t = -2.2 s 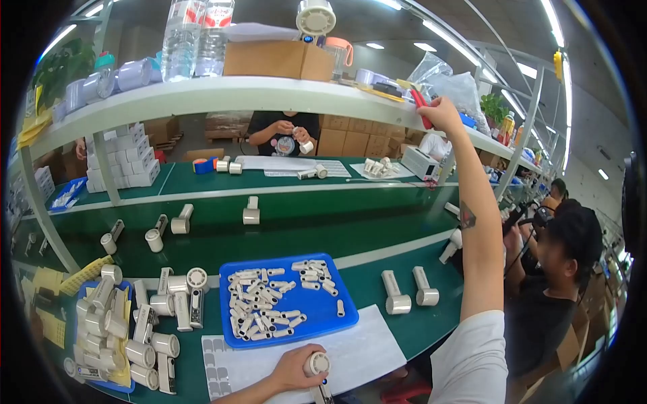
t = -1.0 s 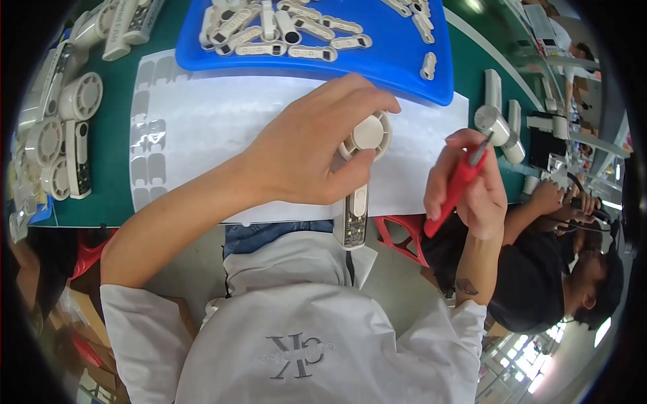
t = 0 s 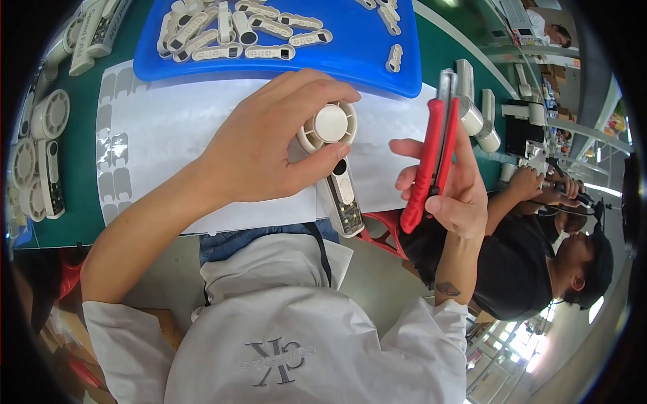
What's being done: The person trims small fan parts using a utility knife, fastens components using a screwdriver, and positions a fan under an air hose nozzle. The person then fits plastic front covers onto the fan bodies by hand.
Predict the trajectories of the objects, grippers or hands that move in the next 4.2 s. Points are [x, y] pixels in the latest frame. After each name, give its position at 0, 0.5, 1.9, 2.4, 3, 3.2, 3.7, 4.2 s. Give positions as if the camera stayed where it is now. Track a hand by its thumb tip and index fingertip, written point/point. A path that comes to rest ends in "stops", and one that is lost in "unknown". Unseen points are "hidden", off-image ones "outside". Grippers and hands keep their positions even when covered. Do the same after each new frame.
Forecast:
red utility knife: [432, 157] [426, 155] [385, 182] [374, 173] [362, 161] [362, 162] [390, 185] [387, 195]
right hand: [429, 206]/[433, 106] [416, 198]/[419, 120] [376, 163]/[381, 170] [367, 163]/[378, 173] [367, 165]/[384, 168] [369, 165]/[384, 170] [362, 158]/[382, 170] [369, 172]/[385, 186]

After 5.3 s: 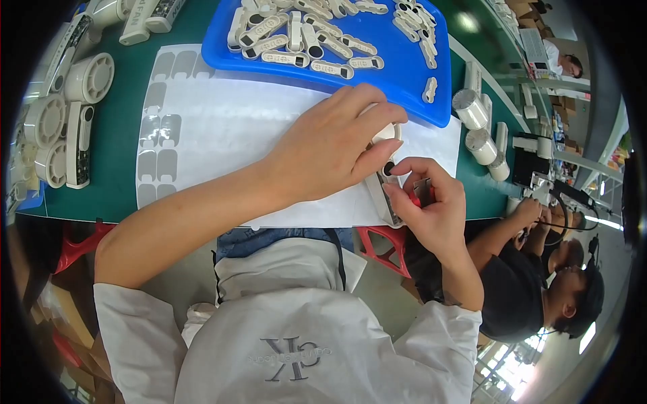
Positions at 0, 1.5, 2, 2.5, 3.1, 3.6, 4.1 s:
red utility knife: [423, 192] [422, 191] [422, 186] [410, 170] [407, 166] [401, 163] [412, 183]
white handheld fan body: [382, 167] [385, 144] [383, 142] [379, 178] stops
left hand: [386, 146]/[397, 121] [386, 148]/[389, 117] [384, 147]/[384, 116] [384, 139]/[391, 122] [385, 140]/[390, 119] [387, 140]/[390, 119] [384, 145]/[392, 124]
right hand: [390, 190]/[397, 167] [391, 184]/[402, 163] [385, 180]/[402, 160] [412, 171]/[411, 172] [410, 168]/[411, 169] [405, 174]/[412, 168] [402, 166]/[400, 176]

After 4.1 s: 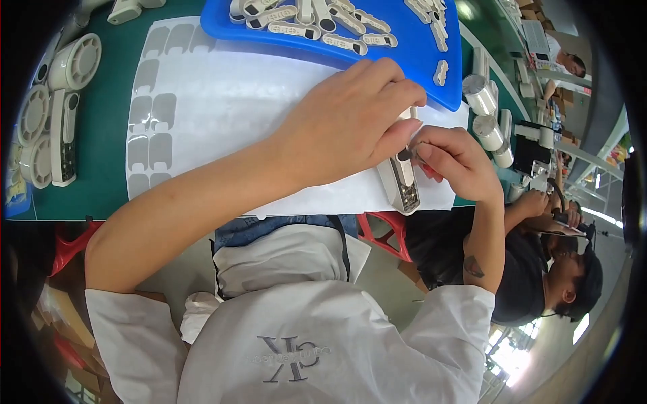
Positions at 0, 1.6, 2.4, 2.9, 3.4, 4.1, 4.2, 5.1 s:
red utility knife: [429, 168] [437, 175] [427, 155] [422, 152] [429, 165] [429, 168] [428, 168] [446, 165]
white handheld fan body: [398, 160] hidden [398, 158] [402, 142] stops
right hand: [419, 149]/[416, 160] [406, 166]/[413, 145] [436, 149]/[429, 152] [433, 148]/[427, 149] [429, 146]/[424, 154] [427, 141]/[422, 157] [428, 140]/[422, 155] [421, 157]/[431, 164]

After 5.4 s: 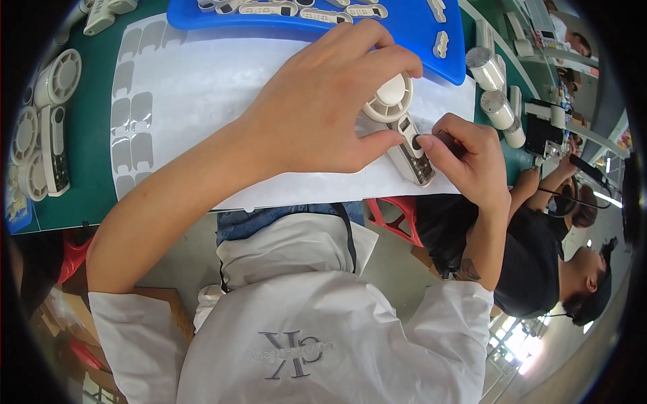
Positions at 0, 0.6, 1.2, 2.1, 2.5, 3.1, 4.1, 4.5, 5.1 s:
red utility knife: [451, 144] [478, 142] [501, 126] [476, 140] hidden hidden hidden hidden hidden
white handheld fan body: [398, 119] [401, 123] [410, 130] [407, 132] [408, 135] [400, 137] [399, 147] [385, 148] [379, 154]
blue-handled screwdriver: hidden hidden hidden hidden hidden hidden [612, 120] [527, 45] [504, 31]
small white cover with black button: [413, 137] [419, 142] [425, 149] [422, 153] [425, 156] [415, 161] [405, 172] [387, 177] [383, 179]
left hand: [382, 130]/[414, 80] [385, 137]/[416, 80] [391, 144]/[420, 85] [390, 149]/[418, 88] [400, 155]/[421, 94] [391, 157]/[412, 94] [404, 117]/[417, 89] [398, 98]/[410, 91] [394, 98]/[407, 95]
right hand: [417, 143]/[437, 147] [482, 112]/[475, 93] [511, 129]/[525, 110] [476, 159]/[494, 142] unknown

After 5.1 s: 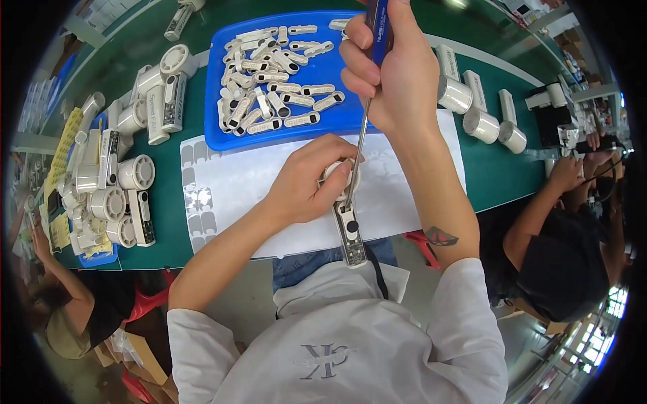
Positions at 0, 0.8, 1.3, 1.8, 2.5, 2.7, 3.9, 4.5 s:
white handheld fan body: [345, 207] [346, 210] [346, 212] [346, 205] [358, 202] [367, 195] [354, 183] [357, 187]
blue-handled screwdriver: [369, 93] [343, 96] [343, 97] [478, 124] [430, 156] [457, 175] stops
small white cover with black button: [351, 223] [353, 225] [354, 225] [355, 223] [371, 218] [387, 201] [370, 192] [371, 195]
left hand: [344, 168]/[356, 161] [335, 167]/[351, 164] [333, 165]/[348, 164] [344, 169]/[352, 158] [364, 210]/[362, 159] [365, 213]/[359, 166] [353, 202]/[353, 160] [352, 205]/[354, 161]
right hand: outside outside/[311, 11] [342, 10]/[313, 26] [536, 57]/[490, 30] [420, 165]/[415, 142] [394, 193]/[405, 168] [354, 208]/[381, 188] [369, 208]/[395, 190]

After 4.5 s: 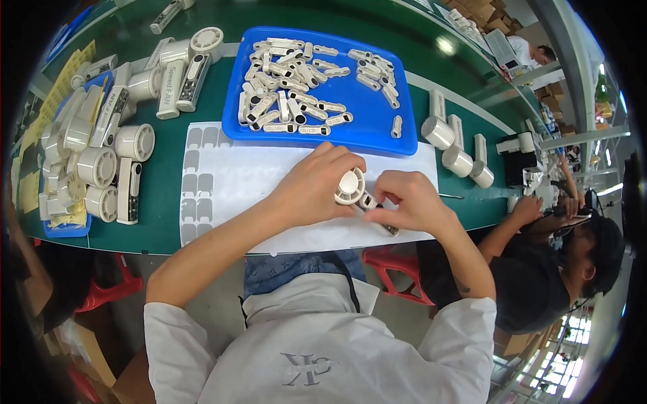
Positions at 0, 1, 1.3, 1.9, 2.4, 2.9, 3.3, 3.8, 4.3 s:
white handheld fan body: [359, 196] [365, 204] [358, 209] [355, 217] [351, 205] [373, 204] [370, 195] [362, 186] [371, 185]
blue-handled screwdriver: [443, 195] [455, 168] [436, 145] [403, 128] [400, 120] [402, 125] [416, 132] [414, 144] [433, 134]
small white cover with black button: [370, 204] [370, 213] [366, 215] [363, 218] [353, 208] [345, 199] [340, 193] [333, 186] [334, 184]
left hand: [350, 212]/[361, 173] [363, 189]/[372, 168] [373, 183]/[377, 170] [375, 160]/[376, 162] [381, 199]/[358, 152] [364, 220]/[374, 158] [332, 207]/[365, 159] [356, 200]/[343, 161] [354, 191]/[349, 161]
right hand: [368, 215]/[389, 203] [516, 121]/[491, 81] [500, 83]/[473, 66] [445, 41]/[421, 41] [427, 45]/[420, 56] [432, 51]/[424, 58] [467, 87]/[461, 92] [476, 102]/[467, 127] [505, 103]/[494, 124]

